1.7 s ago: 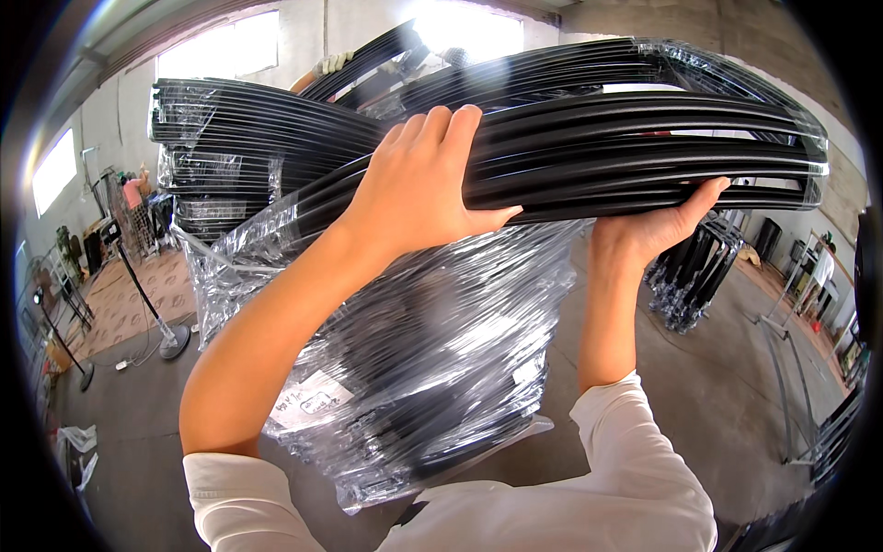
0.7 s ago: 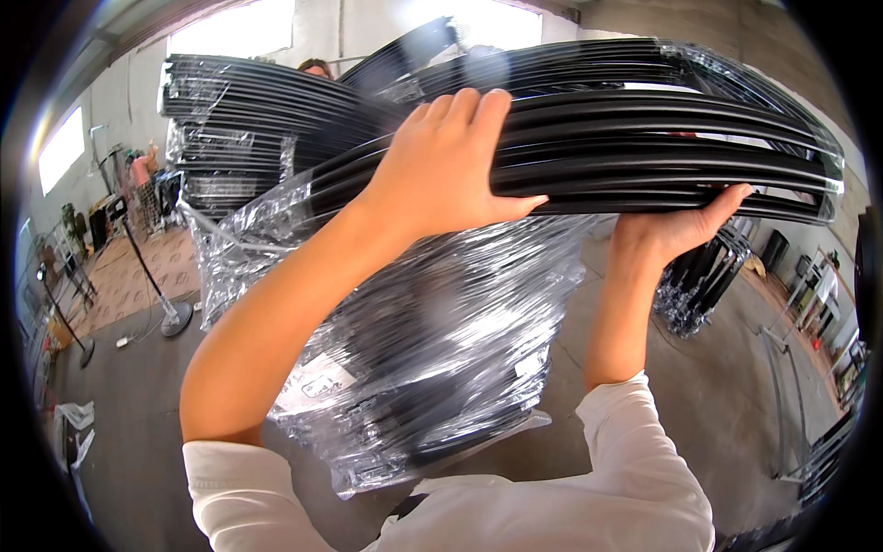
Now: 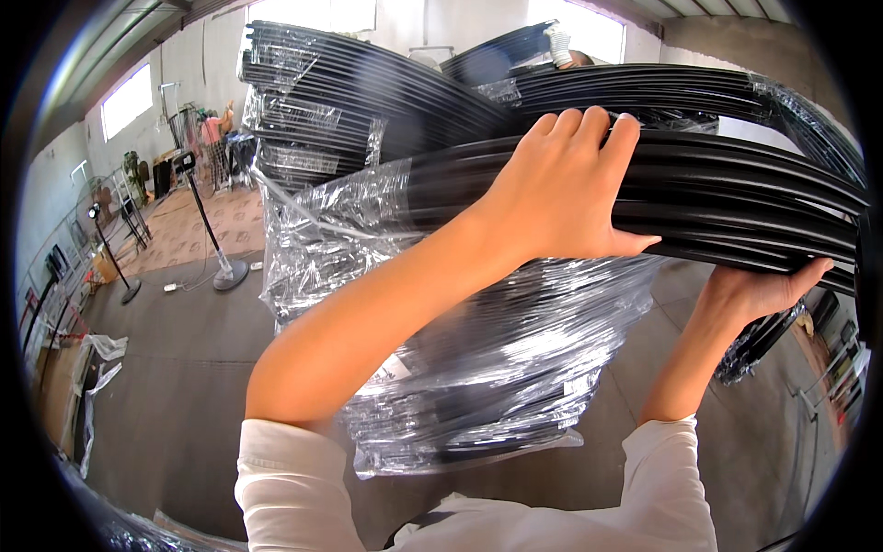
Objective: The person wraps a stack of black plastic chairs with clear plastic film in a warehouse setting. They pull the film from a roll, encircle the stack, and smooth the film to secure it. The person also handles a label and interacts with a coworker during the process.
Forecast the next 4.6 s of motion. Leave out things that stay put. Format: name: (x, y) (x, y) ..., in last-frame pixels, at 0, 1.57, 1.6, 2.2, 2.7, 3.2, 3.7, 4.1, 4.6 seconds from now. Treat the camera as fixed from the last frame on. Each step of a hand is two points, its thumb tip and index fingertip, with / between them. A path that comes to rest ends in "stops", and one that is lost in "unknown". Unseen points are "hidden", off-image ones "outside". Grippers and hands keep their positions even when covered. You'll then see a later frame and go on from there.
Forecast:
bundle of black tubular chair frames: (662, 190) (666, 195) (666, 195) (666, 188) (666, 162) (668, 161) (664, 170) stops
left hand: (634, 233)/(625, 132) (645, 243)/(624, 139) (647, 245)/(622, 138) (642, 234)/(622, 134) (654, 238)/(621, 139) (651, 235)/(614, 140) (651, 232)/(616, 139) (649, 228)/(612, 141) (650, 225)/(612, 135)
right hand: (826, 263)/(816, 212) (828, 269)/(819, 215) (828, 269)/(819, 216) (828, 256)/(816, 202) (821, 253)/(814, 208) (821, 241)/(812, 203) (833, 244)/(819, 187) (816, 236)/(801, 187) (817, 227)/(800, 177)

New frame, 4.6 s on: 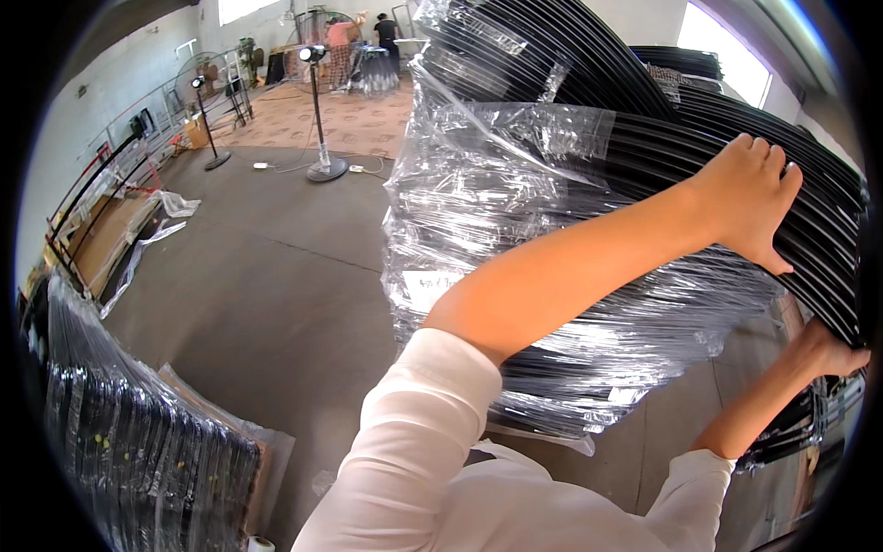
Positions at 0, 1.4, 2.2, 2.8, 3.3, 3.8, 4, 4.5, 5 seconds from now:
bundle of black tubular chair frames: (797, 221) (801, 220) (801, 243) (802, 240) (803, 242) (804, 252) stops

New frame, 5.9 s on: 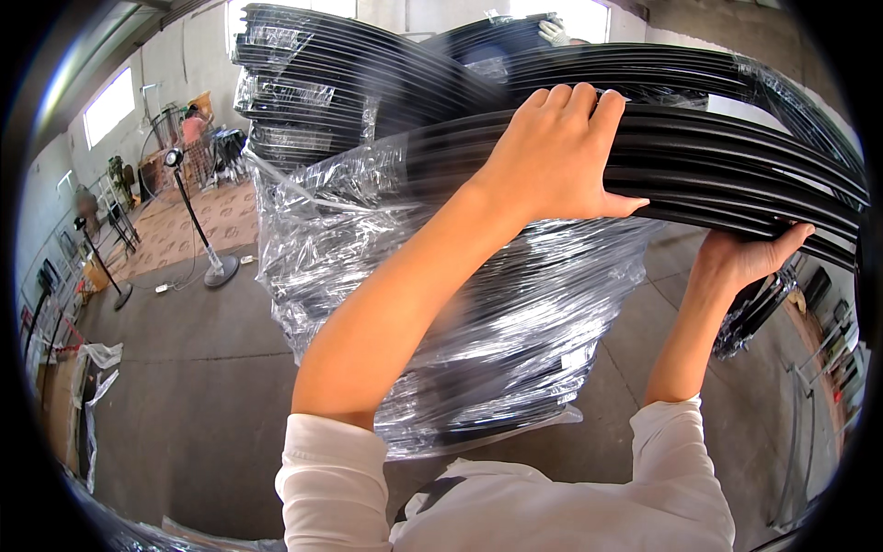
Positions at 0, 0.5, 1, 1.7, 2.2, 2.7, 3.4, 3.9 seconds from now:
bundle of black tubular chair frames: (657, 163) (656, 165) (656, 164) (653, 163) (654, 164) (653, 161) (634, 100) (634, 69)
left hand: (629, 197)/(611, 104) (625, 201)/(610, 104) (627, 200)/(613, 105) (626, 200)/(609, 105) (625, 198)/(611, 104) (623, 196)/(605, 103) (640, 132)/(601, 60) (643, 99)/(593, 32)
right hand: (808, 227)/(796, 186) (808, 229)/(796, 188) (808, 231)/(798, 188) (807, 227)/(797, 186) (807, 228)/(795, 186) (809, 225)/(795, 179) (787, 126)/(761, 95) (776, 88)/(754, 61)

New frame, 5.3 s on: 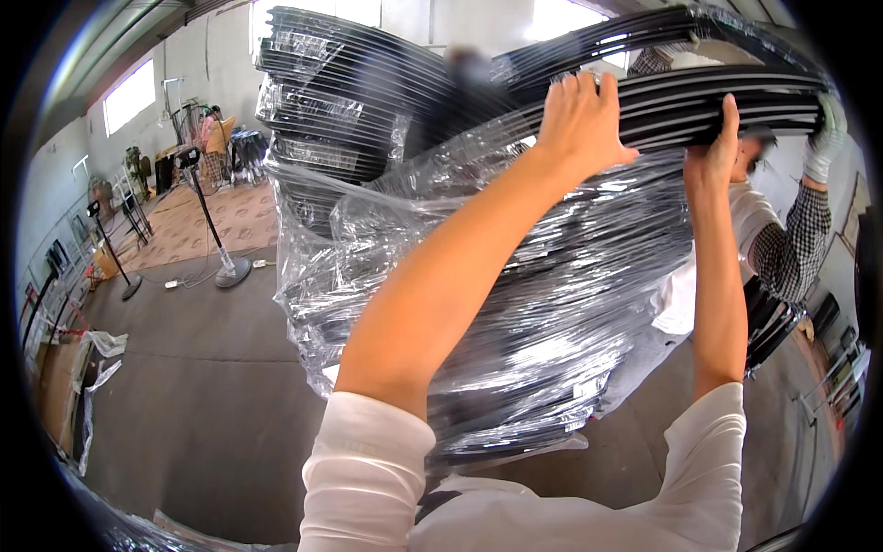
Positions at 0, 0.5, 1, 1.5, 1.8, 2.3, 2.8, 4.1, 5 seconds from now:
bundle of black tubular chair frames: (635, 113) (619, 126) (606, 142) (606, 142) (603, 104) (603, 101) (600, 104) (562, 140) (458, 130)
clear plastic stretch film: (504, 290) (504, 290) (481, 313) (487, 325) (470, 300) (503, 287) (502, 293) (463, 310) (416, 307)
left hand: (631, 155)/(600, 88) (484, 147)/(448, 108) (354, 238)/(340, 231) (342, 259)/(324, 242) (341, 255)/(328, 241) (342, 259)/(327, 247) (344, 254)/(325, 246) (359, 251)/(341, 239) (322, 232)/(320, 234)
right hand: (730, 99)/(715, 93) (737, 112)/(721, 110) (427, 226)/(440, 185) (410, 248)/(432, 234) (492, 147)/(473, 100) (523, 169)/(490, 112) (519, 161)/(492, 112) (520, 191)/(486, 126) (435, 140)/(415, 86)

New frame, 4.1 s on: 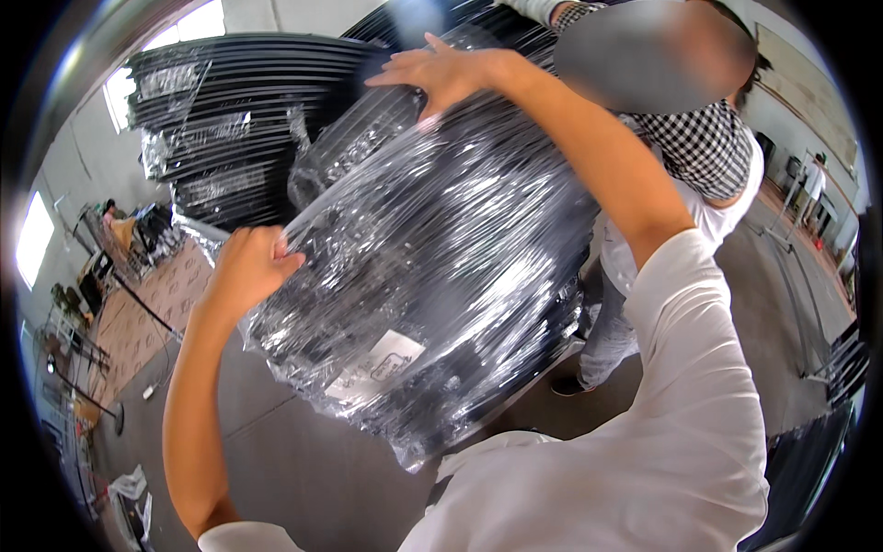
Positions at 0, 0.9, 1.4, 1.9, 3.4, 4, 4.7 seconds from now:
bundle of black tubular chair frames: (448, 69) (335, 105) (303, 122) (372, 99) (224, 154) stops
clear plastic stretch film: (421, 269) (367, 296) (364, 301) (367, 305) (331, 305) (303, 310) (288, 311)
left hand: (297, 260)/(275, 258) (254, 260)/(253, 263) (256, 257)/(259, 257) (253, 256)/(261, 257) (289, 234)/(278, 229) (245, 253)/(230, 235) (227, 282)/(220, 265)
right hand: (428, 131)/(370, 82) (330, 110)/(288, 70) (314, 125)/(286, 92) (298, 227)/(279, 186) (297, 220)/(317, 166) (336, 223)/(350, 215) (310, 233)/(354, 219)

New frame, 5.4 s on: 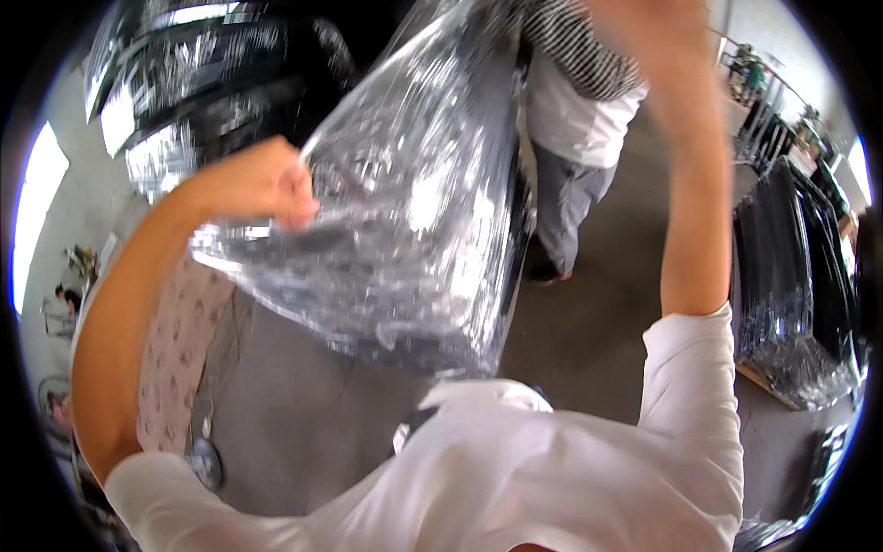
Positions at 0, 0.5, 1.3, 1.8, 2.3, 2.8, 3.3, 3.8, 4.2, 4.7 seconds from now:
clear plastic stretch film: (400, 214) (401, 183) (384, 173) (391, 159) (403, 157) (399, 152) (329, 187) stops
left hand: (314, 212)/(294, 217) (306, 124)/(306, 155) (304, 75)/(297, 98) (279, 76)/(279, 99) (272, 94)/(269, 117) (305, 120)/(294, 124) (382, 170)/(381, 81) (329, 227)/(356, 190) (386, 292)/(386, 292) (404, 294)/(416, 290)
right hand: outside (433, 70)/(458, 29) (405, 5)/(403, 5) (397, 19)/outside (417, 18)/(438, 7) (438, 11)/(473, 9) outside (387, 117)/(353, 101) (366, 125)/(350, 130) (341, 209)/(328, 205)

